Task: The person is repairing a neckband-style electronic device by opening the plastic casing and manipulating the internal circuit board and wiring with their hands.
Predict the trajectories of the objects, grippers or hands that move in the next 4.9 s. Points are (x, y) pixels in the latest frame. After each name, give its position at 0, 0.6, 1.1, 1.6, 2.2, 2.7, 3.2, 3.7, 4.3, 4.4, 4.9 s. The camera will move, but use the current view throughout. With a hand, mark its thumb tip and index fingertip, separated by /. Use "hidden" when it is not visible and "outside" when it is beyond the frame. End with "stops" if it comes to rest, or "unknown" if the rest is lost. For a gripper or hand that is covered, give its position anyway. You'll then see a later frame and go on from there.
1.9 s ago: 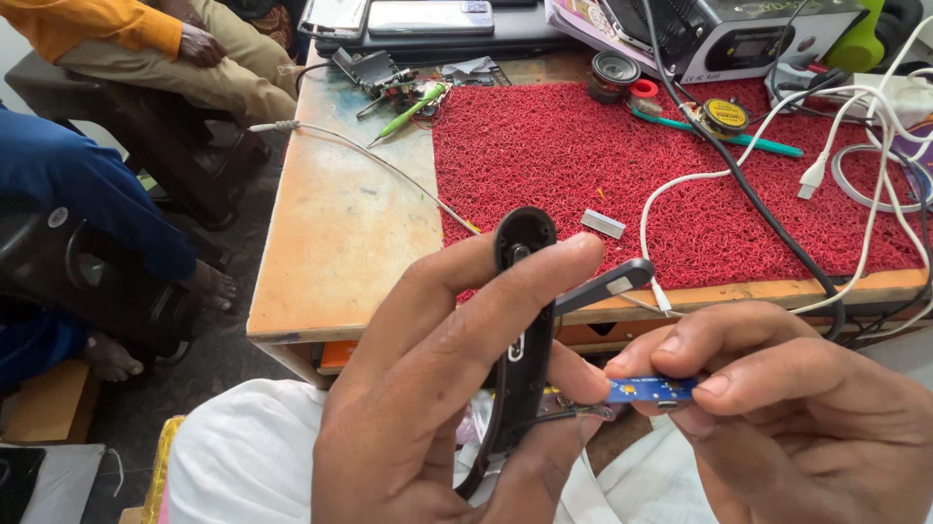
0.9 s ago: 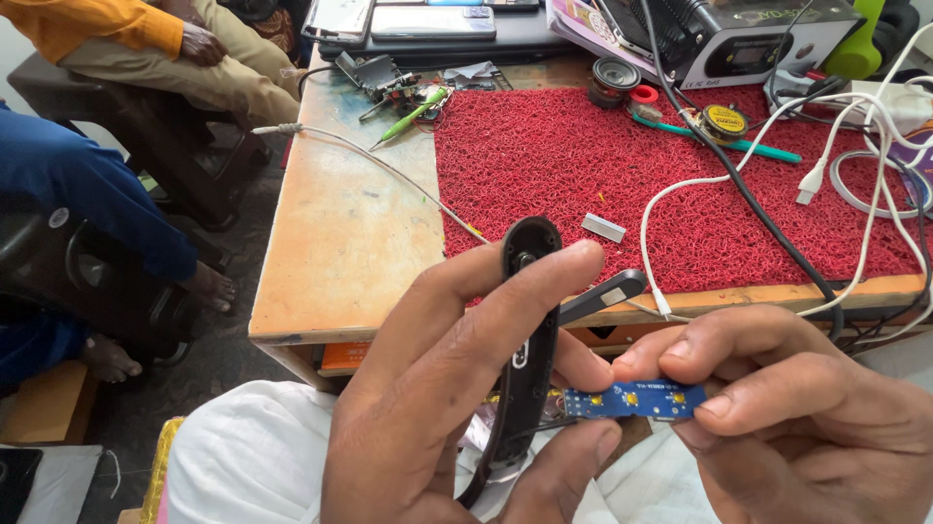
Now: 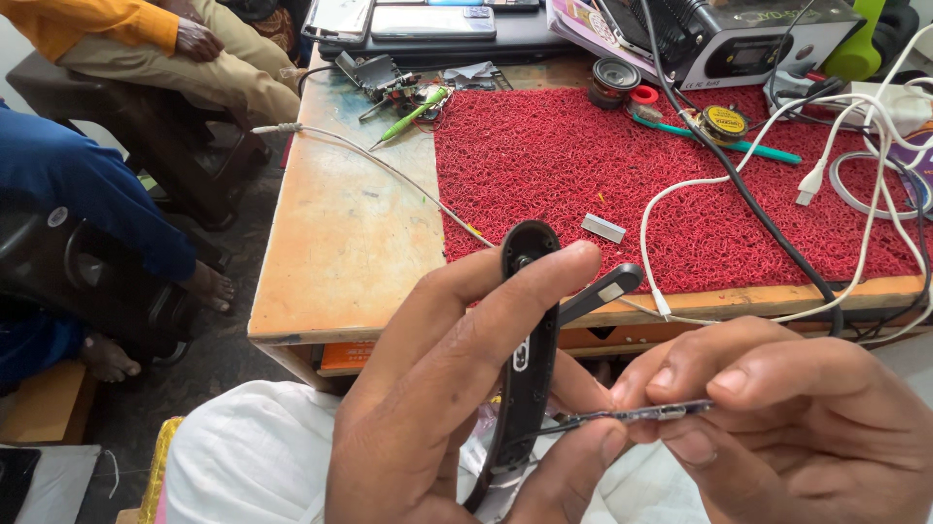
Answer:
black plastic neckband casing: (525, 361) (516, 339) (518, 334) (515, 331) (513, 333) (512, 333) (512, 336) (510, 332) (506, 331) (505, 331) (513, 339)
small blue circuit board: (639, 413) (645, 393) (653, 394) (654, 395) (652, 397) (653, 397) (651, 400) (652, 396) (652, 396) (652, 398) (660, 423)
left hand: (617, 432)/(572, 255) (599, 415)/(557, 256) (602, 403)/(556, 253) (599, 398)/(554, 250) (598, 398)/(551, 250) (598, 396)/(550, 251) (595, 398)/(548, 254) (594, 393)/(545, 252) (596, 391)/(541, 246) (594, 396)/(543, 249) (606, 427)/(557, 253)
right hand: (690, 424)/(719, 379) (667, 407)/(675, 342) (679, 405)/(682, 345) (676, 414)/(682, 356) (672, 413)/(678, 360) (675, 407)/(677, 360) (672, 412)/(678, 365) (674, 412)/(680, 365) (670, 410)/(679, 362) (669, 414)/(678, 366) (660, 420)/(687, 378)

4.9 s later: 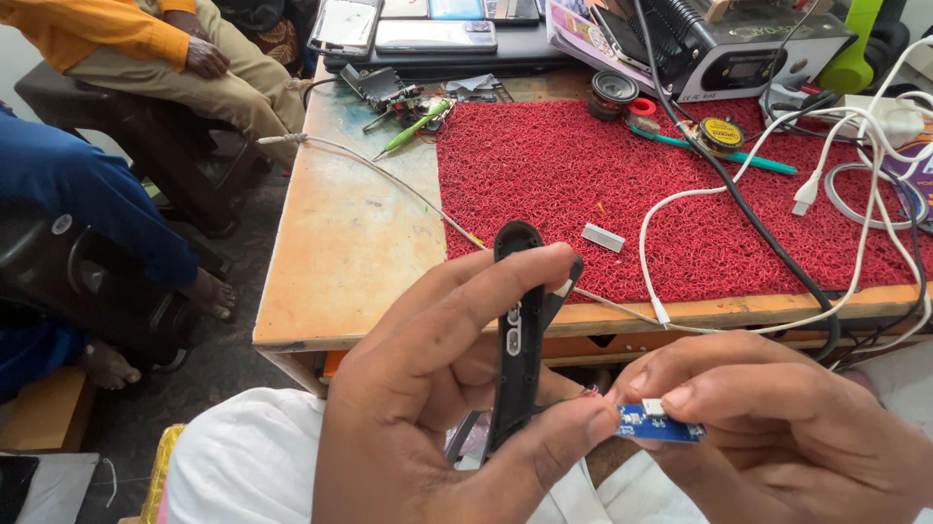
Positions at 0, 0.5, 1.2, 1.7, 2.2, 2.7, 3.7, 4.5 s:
black plastic neckband casing: (516, 342) (517, 341) (516, 345) (530, 363) (538, 364) (551, 369) (589, 315) (544, 373)
small blue circuit board: (656, 424) (657, 421) (654, 417) (649, 412) (646, 385) (656, 386) (648, 376) (622, 375)
left hand: (604, 426)/(557, 261) (606, 419)/(560, 261) (601, 417)/(552, 266) (609, 425)/(583, 276) (610, 404)/(580, 279) (616, 408)/(591, 287) (600, 384)/(631, 304) (596, 402)/(591, 288)
right hand: (656, 423)/(682, 381) (637, 416)/(673, 380) (645, 431)/(681, 367) (706, 424)/(679, 388) (649, 410)/(637, 384) (657, 403)/(647, 386) (699, 373)/(667, 344) (666, 402)/(666, 342)

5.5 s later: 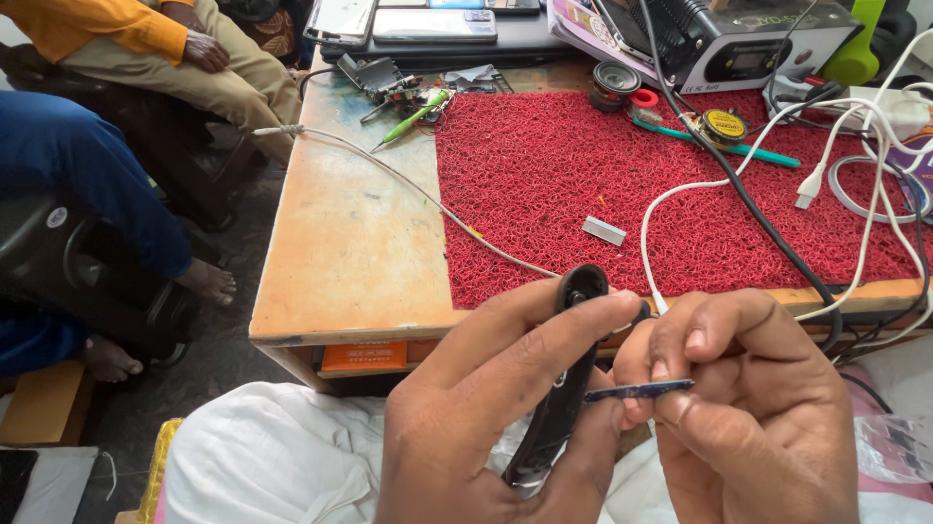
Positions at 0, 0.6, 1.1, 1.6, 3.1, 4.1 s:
black plastic neckband casing: (563, 381) (554, 369) (557, 368) (566, 372) (553, 371) (546, 362)
left hand: (621, 412)/(623, 301) (591, 407)/(607, 282) (591, 384)/(609, 281) (591, 410)/(620, 288) (585, 430)/(603, 277) (580, 410)/(602, 277)
right hand: (673, 399)/(697, 353) (620, 417)/(656, 334) (618, 414)/(648, 339) (632, 417)/(651, 357) (627, 420)/(668, 353) (669, 410)/(707, 351)

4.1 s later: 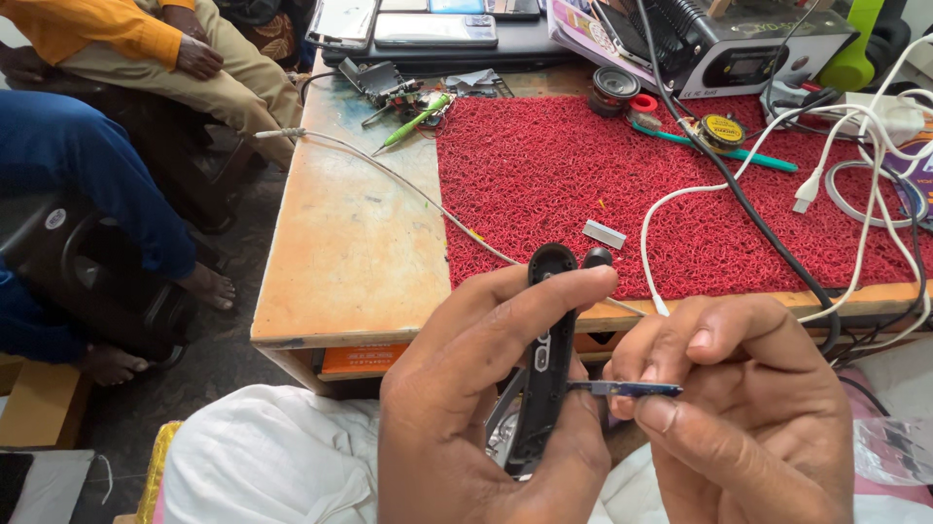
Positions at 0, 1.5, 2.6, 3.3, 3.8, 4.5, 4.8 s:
black plastic neckband casing: (545, 361) (553, 371) (570, 375) (550, 369) (543, 364) (528, 352) (528, 348)
small blue circuit board: (627, 389) (632, 389) (651, 391) (638, 376) (636, 375) (623, 362) (626, 370)
left hand: (578, 407)/(599, 278) (589, 414)/(612, 293) (599, 418)/(626, 299) (596, 405)/(607, 295) (589, 408)/(600, 297) (591, 397)/(583, 283) (593, 416)/(577, 264)
right hand: (664, 408)/(700, 350) (663, 414)/(693, 348) (655, 408)/(675, 349) (664, 408)/(692, 335) (676, 399)/(700, 348) (674, 361)/(672, 334) (687, 346)/(673, 314)

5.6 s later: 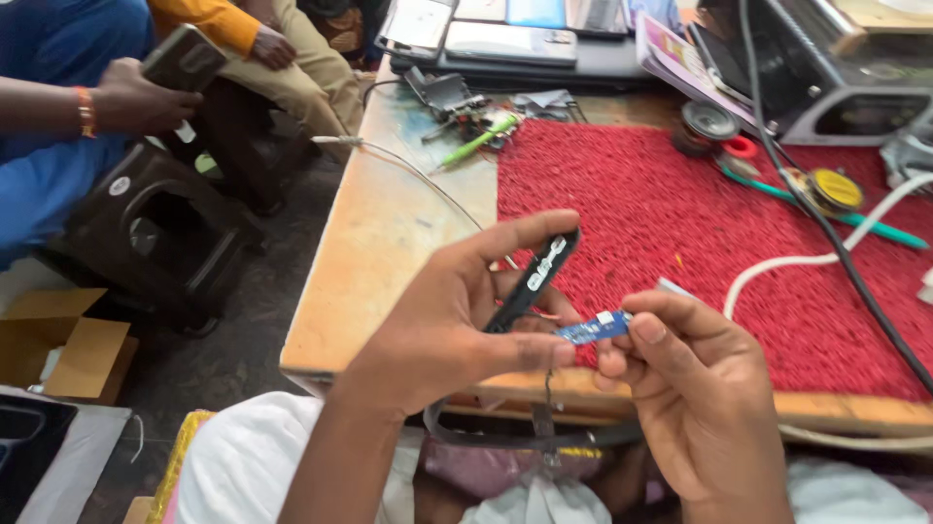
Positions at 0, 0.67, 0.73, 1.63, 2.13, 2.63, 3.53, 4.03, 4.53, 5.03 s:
small blue circuit board: (592, 327) (575, 312) (575, 311) (576, 297) (582, 299) (580, 299) (586, 309) stops
left hand: (570, 359)/(576, 219) (543, 310)/(559, 245) (544, 307)/(560, 241) (552, 302)/(560, 245) (551, 295)/(552, 240) (550, 292)/(549, 237) (551, 296)/(559, 234) (552, 298)/(561, 237) stops
right hand: (656, 323)/(633, 306) (626, 330)/(626, 313) (625, 328)/(622, 310) (613, 319)/(614, 293) (613, 320)/(614, 303) (613, 325)/(618, 304) (624, 340)/(629, 313) (621, 348)/(634, 309) (629, 352)/(639, 315) (632, 348)/(636, 323)

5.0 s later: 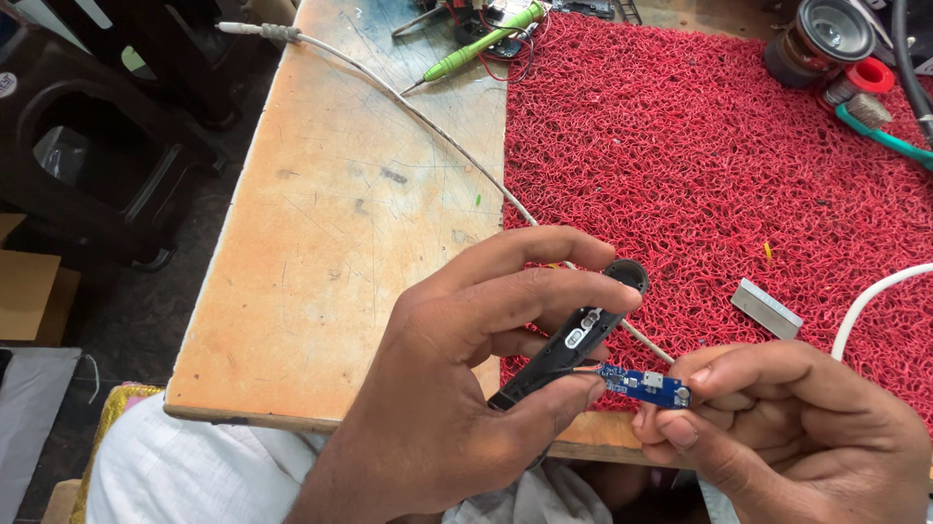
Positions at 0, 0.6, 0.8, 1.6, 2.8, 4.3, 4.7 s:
black plastic neckband casing: (571, 341) (574, 341) (577, 335) (572, 300) (574, 303) (583, 313) (586, 313)
small blue circuit board: (643, 386) (652, 382) (655, 381) (654, 368) (653, 357) (663, 377) (665, 379)
left hand: (598, 391)/(631, 295) (601, 391)/(628, 274) (601, 390)/(627, 275) (608, 327)/(618, 247) (600, 345)/(619, 245) (618, 348)/(630, 274) (623, 346)/(638, 273)
right hand: (691, 412)/(703, 376) (698, 400)/(702, 368) (699, 407)/(704, 374) (697, 408)/(704, 370) (691, 381)/(705, 349) (687, 415)/(722, 370) (693, 418)/(724, 376)

